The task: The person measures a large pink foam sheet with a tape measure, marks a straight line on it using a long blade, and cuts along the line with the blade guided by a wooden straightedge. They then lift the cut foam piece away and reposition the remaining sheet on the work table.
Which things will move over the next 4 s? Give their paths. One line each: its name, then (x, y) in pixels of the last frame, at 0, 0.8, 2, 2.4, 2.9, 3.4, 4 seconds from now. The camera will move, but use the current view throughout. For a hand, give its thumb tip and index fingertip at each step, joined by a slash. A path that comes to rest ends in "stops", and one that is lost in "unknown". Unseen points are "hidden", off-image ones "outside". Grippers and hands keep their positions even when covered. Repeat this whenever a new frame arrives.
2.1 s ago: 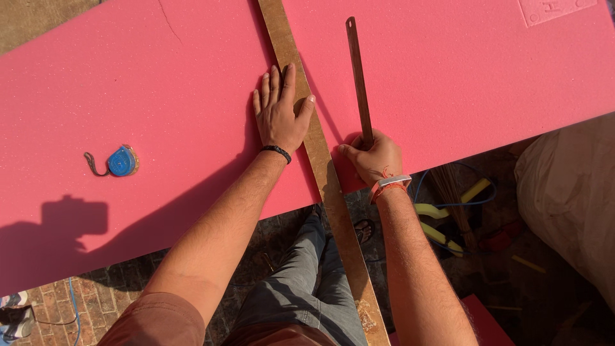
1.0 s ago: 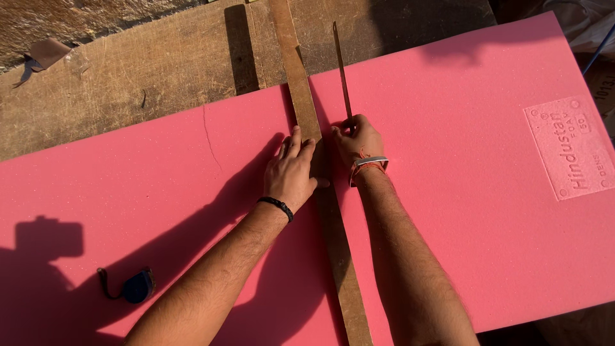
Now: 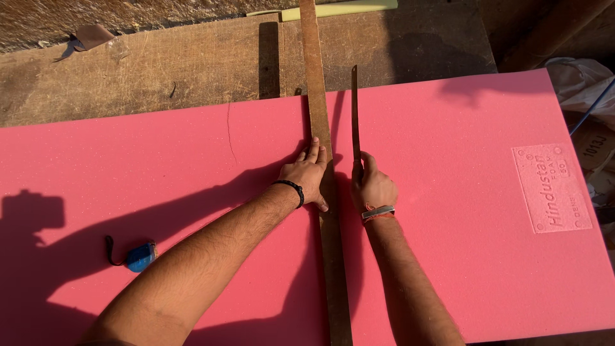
long metal hacksaw blade: (356, 123) (331, 156) outside (360, 259) (328, 109) (330, 140) outside
long wooden straightedge: (326, 178) (325, 188) (326, 263) (329, 226) (328, 190) (326, 190) (328, 246)
left hand: (324, 215)/(322, 144) (322, 210)/(322, 144) (322, 271)/(318, 197) (323, 236)/(320, 169) (329, 250)/(323, 186) (324, 243)/(316, 195) (324, 230)/(318, 166)
right hand: (357, 160)/(363, 151) (334, 198)/(336, 174) outside (367, 332)/(380, 311) (342, 158)/(341, 131) (336, 187)/(337, 161) outside

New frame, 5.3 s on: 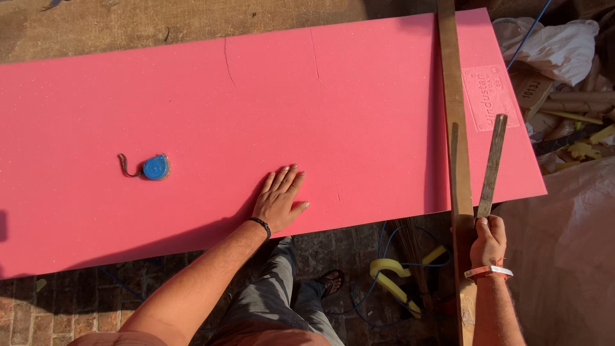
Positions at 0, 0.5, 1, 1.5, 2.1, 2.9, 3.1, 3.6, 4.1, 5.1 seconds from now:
long metal hacksaw blade: (492, 171) (338, 93) (318, 55) (321, 59) (329, 101) (346, 204) (348, 225) (355, 278) (360, 132) (322, 62)
long wooden straightedge: (457, 144) (464, 129) stops
left hand: (307, 203)/(300, 172) (310, 95)/(302, 66) (315, 93)/(303, 67) (314, 94)/(303, 60) (313, 100)/(298, 70) (320, 178)/(307, 148) (320, 176)/(307, 146) (320, 180)/(308, 150) (311, 134)/(298, 104) (314, 85)/(299, 57)
right hand: (482, 216)/(478, 216) (358, 139)/(354, 139) (327, 100)/(331, 77) (329, 107)/(331, 82) (336, 141)/(334, 114) (347, 238)/(349, 213) (353, 263)/(354, 241) (370, 342)/(370, 318) (365, 192)/(375, 174) (328, 105)/(331, 83)

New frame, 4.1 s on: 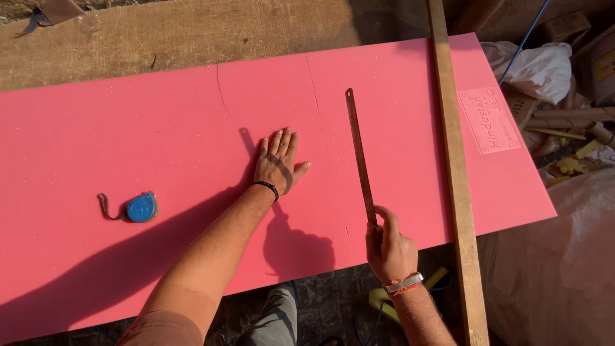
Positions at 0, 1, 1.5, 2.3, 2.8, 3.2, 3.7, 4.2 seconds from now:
long metal hacksaw blade: (361, 161) (314, 89) (322, 133) (342, 233) (348, 270) (390, 290) (327, 108) (311, 78)
left hand: (307, 163)/(292, 133) (308, 112)/(291, 85) (304, 110)/(286, 84) (322, 204)/(307, 173) (322, 199)/(307, 170) (322, 214)/(308, 180) (304, 118)/(293, 91) (306, 111)/(289, 85)
right hand: (370, 225)/(380, 206) (323, 132)/(324, 110) (331, 172)/(327, 144) (346, 266)/(347, 239) (360, 327)/(360, 302) outside/(406, 340) (337, 156)/(346, 134) (321, 120)/(323, 98)

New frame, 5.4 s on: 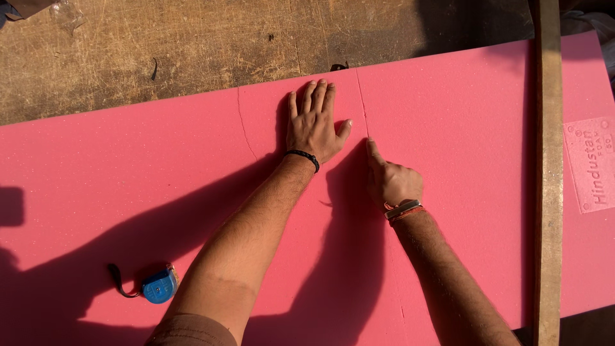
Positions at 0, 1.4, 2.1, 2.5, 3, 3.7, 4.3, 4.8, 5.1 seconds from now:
long metal hacksaw blade: (366, 123) (384, 310) (437, 199) (394, 121) (350, 93) (366, 162) (360, 166) (376, 249) (378, 283)
left hand: (348, 123)/(328, 86) (353, 222)/(344, 192) (347, 174)/(335, 137) (348, 131)/(331, 91) (328, 133)/(328, 98) (345, 130)/(330, 91) (361, 272)/(346, 237) (358, 237)/(343, 201) (357, 230)/(341, 194)
right hand: (374, 170)/(372, 140) outside (444, 278)/(431, 271) (406, 194)/(416, 179) (359, 144)/(365, 117) (375, 206)/(371, 180) (370, 207)/(368, 183) (383, 294)/(382, 268) outside/(390, 324)

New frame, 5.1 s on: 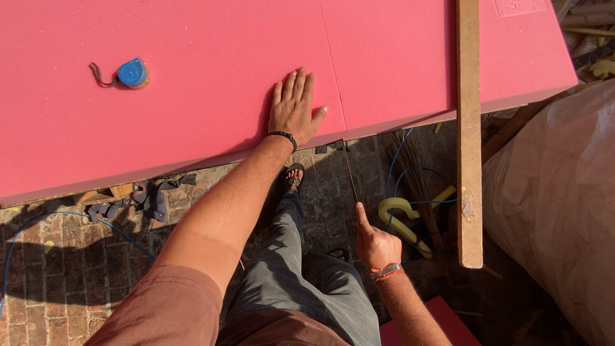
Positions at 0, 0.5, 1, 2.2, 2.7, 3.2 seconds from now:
long metal hacksaw blade: (351, 175) (381, 140) outside (339, 94) (367, 188) (202, 35)
left hand: (324, 108)/(308, 73) (323, 122)/(309, 84) (310, 24)/outside (307, 17)/outside (297, 125)/(280, 94) (236, 133)/(211, 114)
right hand: (361, 227)/(360, 202) (386, 213)/(408, 185) (334, 51)/(346, 19) (356, 151)/(351, 125) (385, 256)/(389, 228) (301, 120)/(312, 98)

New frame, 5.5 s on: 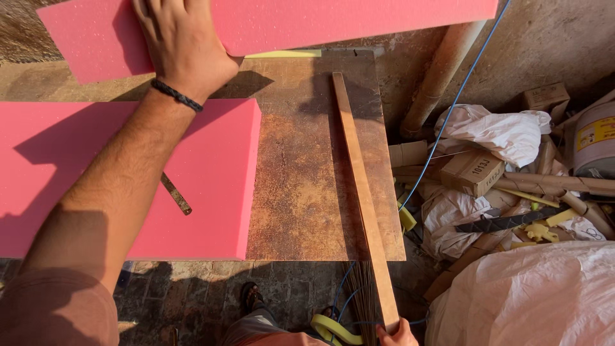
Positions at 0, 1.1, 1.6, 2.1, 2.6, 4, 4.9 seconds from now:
long wooden straightedge: (363, 192) outside stops
square pink foam piece with embossed logo: (279, 24) (306, 168) outside outside outside hidden hidden
left hand: (210, 54)/(209, 6) (203, 204)/(209, 182) (260, 252)/(296, 237) outside outside outside (96, 279)/(111, 265)
right hand: (372, 313)/(396, 303) (389, 241)/(393, 249) outside outside outside outside outside

